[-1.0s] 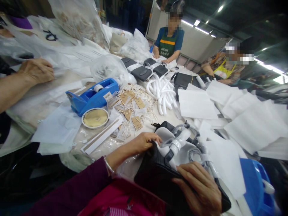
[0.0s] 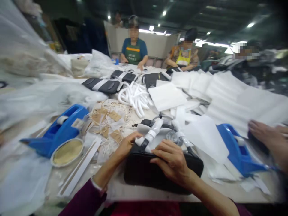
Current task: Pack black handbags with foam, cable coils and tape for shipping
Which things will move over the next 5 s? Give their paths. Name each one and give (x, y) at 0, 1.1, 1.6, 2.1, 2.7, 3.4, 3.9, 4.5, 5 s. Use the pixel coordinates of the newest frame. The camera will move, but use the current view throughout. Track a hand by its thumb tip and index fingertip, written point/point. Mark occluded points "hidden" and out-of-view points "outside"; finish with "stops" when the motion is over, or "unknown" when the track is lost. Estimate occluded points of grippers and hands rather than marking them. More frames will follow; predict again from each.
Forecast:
black handbag with wrapped handles: (162, 159) (179, 155) (169, 155) (170, 160) (165, 162) (162, 158) (162, 159) (160, 159) (158, 158)
right hand: (151, 157)/(151, 156) (202, 173)/(194, 168) (190, 169)/(187, 172) (191, 167)/(192, 147) (186, 161)/(190, 151) (179, 150)/(183, 149) (179, 132)/(180, 128) (162, 144)/(157, 147) (161, 144)/(156, 146)

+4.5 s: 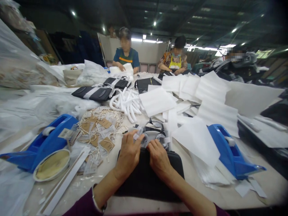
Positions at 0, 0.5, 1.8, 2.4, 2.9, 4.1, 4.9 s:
black handbag with wrapped handles: (148, 167) (148, 166) (150, 168) (153, 170) (158, 174) (154, 166) (152, 164)
brown hang tag with string: hidden hidden hidden hidden hidden (134, 100) (167, 122)
left hand: (138, 145)/(145, 137) (139, 134)/(141, 128) (155, 132)/(162, 131) (155, 129)/(156, 130) (155, 129)/(157, 130) (156, 130)/(157, 130) (154, 126)/(157, 125)
right hand: (151, 150)/(146, 153) (151, 150)/(146, 153) (151, 152)/(145, 154) (149, 154)/(143, 159) unknown

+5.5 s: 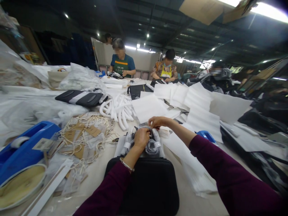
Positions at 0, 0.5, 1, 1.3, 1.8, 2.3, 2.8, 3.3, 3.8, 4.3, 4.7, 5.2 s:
brown hang tag with string: (157, 128) (155, 127) (155, 126) (157, 127) (162, 128) (158, 126) (149, 123) (144, 127) (148, 124) (160, 127) (168, 129) (160, 146)
left hand: (149, 133)/(151, 134) (147, 133)/(149, 134) (147, 131)/(148, 133) (148, 128)/(148, 130) (149, 128)/(147, 126) (147, 126)/(143, 124) (142, 125)/(137, 121) (142, 124)/(139, 120) (145, 127)/(146, 124) (147, 132)/(151, 127) (147, 132)/(154, 132) (147, 130)/(151, 132)
right hand: (152, 130)/(150, 127) (152, 130)/(150, 129) (153, 130)/(149, 130) (155, 129)/(151, 130) (157, 129)/(154, 129) (157, 124)/(155, 123) (150, 127)/(152, 126) (150, 130)/(149, 128) (152, 130)/(149, 125) unknown

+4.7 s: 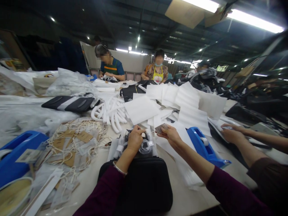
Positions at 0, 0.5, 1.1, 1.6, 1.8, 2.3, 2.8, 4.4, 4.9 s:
black handbag with wrapped handles: (137, 176) (135, 180) (135, 180) (134, 170) (134, 170) (134, 170) (134, 169) (134, 154) (132, 164)
brown hang tag with string: (161, 128) (152, 146) hidden hidden hidden hidden hidden hidden hidden
white foam sheet: (180, 137) (180, 137) (180, 137) (180, 137) (180, 137) (177, 120) (176, 118) hidden (174, 98)
left hand: (140, 134)/(147, 133) (139, 132)/(144, 133) (138, 139)/(140, 140) (138, 139)/(140, 139) (138, 138)/(139, 139) (136, 138)/(139, 138) stops
right hand: (160, 129)/(161, 128) (154, 147)/(149, 145) (160, 176)/(152, 173) (187, 175)/(175, 164) (196, 165)/(183, 150) (188, 118)/(188, 120) (192, 108)/(188, 106) unknown

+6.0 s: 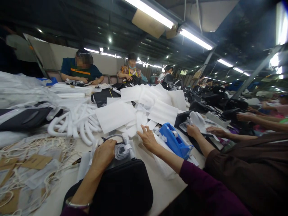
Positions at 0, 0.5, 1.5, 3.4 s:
long white foam strip: hidden hidden (168, 153) (168, 204)
right hand: (144, 137)/(137, 133) (134, 124)/(133, 122) (171, 147)/(172, 150) (153, 165)/(156, 165)

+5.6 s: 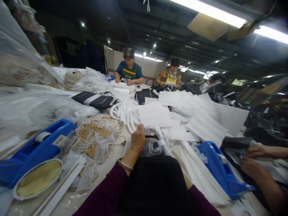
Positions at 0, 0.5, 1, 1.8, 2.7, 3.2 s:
black handbag with wrapped handles: (153, 179) (154, 186) (152, 184) (151, 176) stops
long white foam strip: hidden (141, 133) outside (152, 133) (148, 149) (149, 163)
left hand: (141, 131)/(144, 130) (138, 131)/(139, 127) (142, 129)/(143, 127) (148, 128)/(149, 130) (146, 137)/(147, 137) (143, 140)/(148, 139)

